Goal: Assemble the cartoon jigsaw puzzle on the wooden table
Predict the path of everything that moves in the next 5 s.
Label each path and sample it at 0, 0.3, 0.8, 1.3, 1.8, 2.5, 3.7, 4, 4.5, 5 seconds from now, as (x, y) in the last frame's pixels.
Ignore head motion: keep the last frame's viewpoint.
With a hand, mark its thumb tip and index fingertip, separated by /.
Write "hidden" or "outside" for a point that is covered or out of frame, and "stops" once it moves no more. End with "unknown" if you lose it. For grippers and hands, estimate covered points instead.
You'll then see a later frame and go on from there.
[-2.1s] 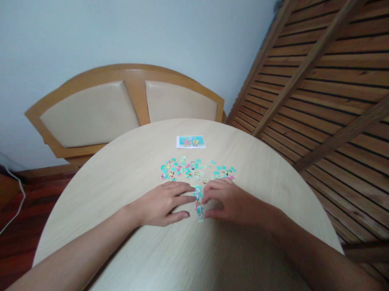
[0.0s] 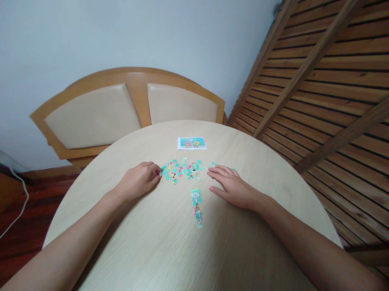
dark green and yellow puzzle piece: hidden hidden hidden hidden hidden hidden (224, 174) (223, 174) (202, 196) (200, 197)
left hand: (160, 175)/(160, 174) (159, 175)/(158, 174) (177, 185)/(181, 176) (182, 196)/(190, 180) (184, 203)/(195, 184) (189, 217)/(201, 200) (184, 220)/(201, 212) stops
right hand: (210, 188)/(205, 174) (210, 188)/(205, 175) (210, 188)/(205, 176) (210, 188)/(202, 179) (209, 187)/(204, 171) (218, 181)/(223, 162) (224, 176)/(222, 175) (223, 175)/(219, 173) (204, 195)/(197, 196) (203, 200)/(197, 199)

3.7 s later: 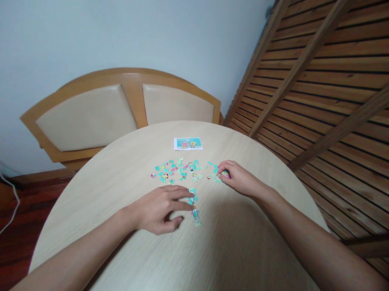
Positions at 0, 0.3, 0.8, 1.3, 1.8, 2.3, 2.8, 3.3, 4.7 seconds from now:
dark green and yellow puzzle piece: (221, 174) (219, 174) (198, 196) (197, 198) (201, 203) (200, 207) stops
left hand: (180, 221)/(197, 212) (180, 221)/(197, 212) (180, 220)/(198, 212) (180, 220)/(197, 211) (180, 220)/(196, 210) (180, 221)/(195, 210) (180, 221)/(195, 210) (180, 221)/(196, 211) (160, 177)/(162, 178)
right hand: (220, 175)/(218, 175) (219, 175)/(215, 173) (200, 195)/(193, 196) (199, 200)/(194, 199) (200, 199)/(196, 201) (200, 202)/(195, 205) (204, 204)/(198, 207) (218, 180)/(215, 183) (214, 179)/(208, 167)

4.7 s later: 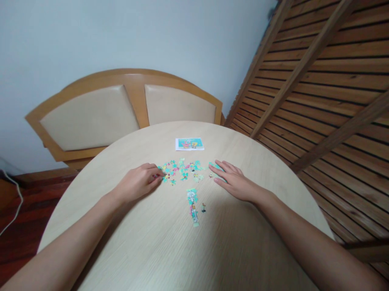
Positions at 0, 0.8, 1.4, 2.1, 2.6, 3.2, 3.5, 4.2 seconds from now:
turquoise puzzle piece: hidden hidden hidden hidden (181, 162) (182, 162) (181, 162) (193, 181)
left hand: (162, 177)/(164, 178) (152, 173)/(154, 173) (167, 175)/(168, 169) (172, 177)/(174, 166) (178, 182)/(181, 168) (180, 161)/(178, 162) (180, 162)/(178, 163) (195, 181)/(193, 179)
right hand: (216, 179)/(209, 167) (208, 184)/(208, 165) (206, 185)/(205, 166) (204, 185)/(202, 165) (195, 182)/(195, 162) (200, 178)/(201, 160) unknown

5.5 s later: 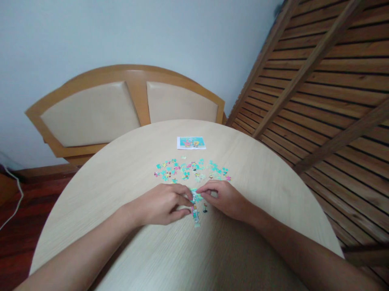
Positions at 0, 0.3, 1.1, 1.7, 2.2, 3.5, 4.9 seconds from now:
turquoise puzzle piece: (198, 194) (198, 196) (199, 196) (199, 191) (200, 190) (196, 189) (188, 192)
left hand: (189, 213)/(194, 212) (188, 213)/(195, 212) (187, 215)/(195, 212) (187, 215)/(194, 212) (188, 215)/(193, 213) (196, 186)/(197, 190) (188, 188)/(188, 191)
right hand: (202, 194)/(196, 195) (200, 197)/(195, 198) (202, 199)/(198, 200) (203, 189)/(197, 189) (202, 188)/(197, 189) (195, 193)/(198, 187) (196, 203)/(192, 195)

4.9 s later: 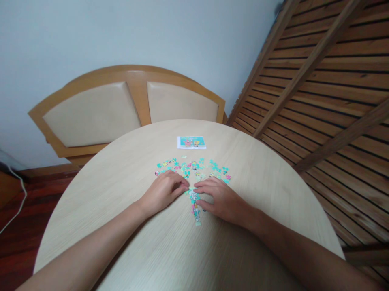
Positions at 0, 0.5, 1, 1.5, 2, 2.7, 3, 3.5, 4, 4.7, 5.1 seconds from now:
left hand: (188, 187)/(189, 190) (189, 194)/(190, 195) (190, 194)/(190, 194) (182, 185)/(184, 186) (175, 180)/(178, 179) (185, 185)/(187, 183) (190, 190)/(192, 184) (184, 181)/(185, 183) (179, 180)/(177, 168) (165, 177)/(166, 176) (165, 175)/(168, 176)
right hand: (196, 202)/(192, 194) (196, 202)/(192, 195) (196, 202)/(192, 195) (205, 188)/(200, 186) (208, 184)/(205, 179) (209, 184)/(203, 174) (209, 184)/(206, 172) (209, 184)/(205, 180) (210, 185)/(216, 164) (227, 184)/(222, 165) (226, 175)/(222, 171)

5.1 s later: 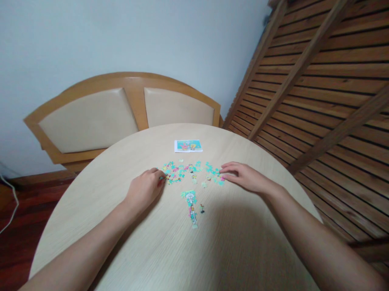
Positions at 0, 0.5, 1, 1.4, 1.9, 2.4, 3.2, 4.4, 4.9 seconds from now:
left hand: (162, 179)/(165, 180) (162, 179)/(166, 180) (156, 176)/(159, 176) (158, 173)/(158, 172) (158, 174)/(163, 166) (162, 177)/(167, 174) (167, 182)/(170, 182) (172, 181)/(174, 177) (174, 180)/(178, 175)

